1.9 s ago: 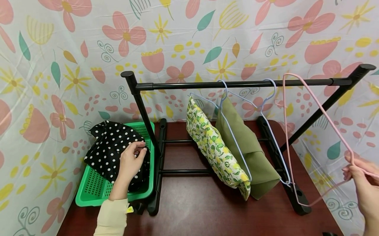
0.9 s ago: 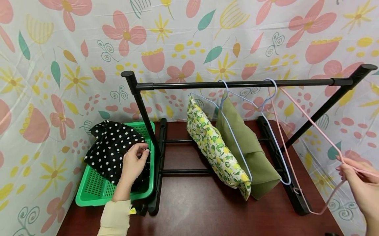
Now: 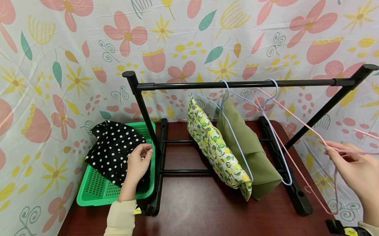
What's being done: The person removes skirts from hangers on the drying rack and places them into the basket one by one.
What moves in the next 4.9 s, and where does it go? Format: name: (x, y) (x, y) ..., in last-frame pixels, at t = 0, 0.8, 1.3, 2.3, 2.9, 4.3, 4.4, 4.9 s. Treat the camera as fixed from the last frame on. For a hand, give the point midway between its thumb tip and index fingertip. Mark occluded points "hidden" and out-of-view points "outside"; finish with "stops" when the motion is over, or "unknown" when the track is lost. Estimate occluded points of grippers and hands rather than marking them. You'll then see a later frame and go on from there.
pink wire hanger: (314, 141) (303, 129) (300, 124) (284, 108) (276, 108) (272, 112) (272, 112) (275, 117)
left hand: (158, 148) (164, 149) (166, 149) (173, 152) (176, 153) stops
right hand: (333, 145) (318, 128) (311, 122) (298, 108) (286, 107) (283, 112) (282, 111) (289, 111)

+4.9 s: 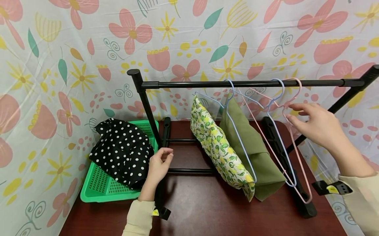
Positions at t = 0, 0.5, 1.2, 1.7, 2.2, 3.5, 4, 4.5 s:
left hand: (179, 152) (180, 148) (186, 145) (191, 146) (194, 148) (197, 150) stops
right hand: (295, 112) (294, 111) (264, 106) (244, 110) (234, 110) (232, 111) (231, 109) (235, 108)

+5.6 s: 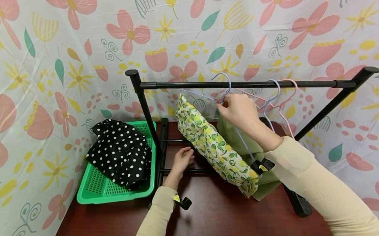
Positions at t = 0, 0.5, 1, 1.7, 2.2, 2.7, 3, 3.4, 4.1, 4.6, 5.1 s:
lemon print skirt: (213, 146) (209, 146) (210, 146) (207, 144) (204, 143) (201, 142) (200, 141) (199, 141) (200, 139) (199, 138) (196, 137)
left hand: (198, 148) (200, 148) (198, 148) (195, 146) (191, 144) (189, 142) (187, 141) (184, 139) (180, 134) (173, 128) (165, 126)
right hand: (228, 108) (220, 106) (225, 108) (232, 106) (234, 106) (235, 107) (234, 108) (234, 108) (235, 108) stops

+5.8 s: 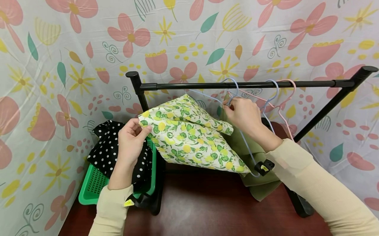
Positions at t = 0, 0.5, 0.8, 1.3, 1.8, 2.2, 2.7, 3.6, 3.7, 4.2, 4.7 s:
light blue wire hanger: (224, 108) (225, 108) (225, 108) (225, 110) (227, 109) (227, 109) (230, 108) (237, 107) (237, 107) (244, 106) (254, 107)
lemon print skirt: (191, 136) (188, 134) (186, 133) (184, 134) (183, 134) (169, 139) (141, 152) (126, 147) (124, 146) (114, 129) (110, 119)
left hand: (156, 125) (149, 122) (144, 121) (136, 119) (136, 119) (129, 117) (115, 116) (82, 106) (81, 103) (79, 93) (78, 82)
right hand: (236, 110) (236, 110) (236, 111) (236, 112) (238, 113) (239, 111) (243, 108) (244, 107) (244, 106) (251, 102) (264, 106)

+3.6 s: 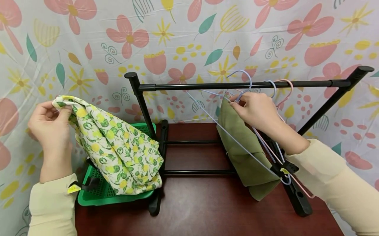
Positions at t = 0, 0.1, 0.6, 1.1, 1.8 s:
light blue wire hanger: (233, 108) (234, 108) (241, 106) (251, 107) (272, 111)
lemon print skirt: (118, 148) (117, 147) (106, 129) (102, 119) (116, 129)
left hand: (73, 104) (72, 101) (70, 91) (69, 80) (90, 98)
right hand: (241, 107) (241, 106) (247, 102) (261, 105) (282, 106)

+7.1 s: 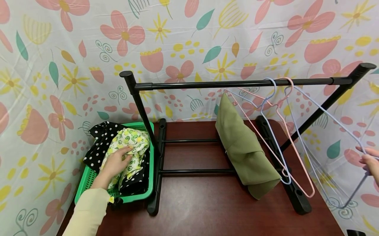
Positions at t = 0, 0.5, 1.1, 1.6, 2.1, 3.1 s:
light blue wire hanger: hidden (338, 144) (327, 135) (318, 127) (310, 120) (301, 110)
left hand: (139, 152) (144, 154) (145, 156) (144, 157) (144, 157) (155, 156)

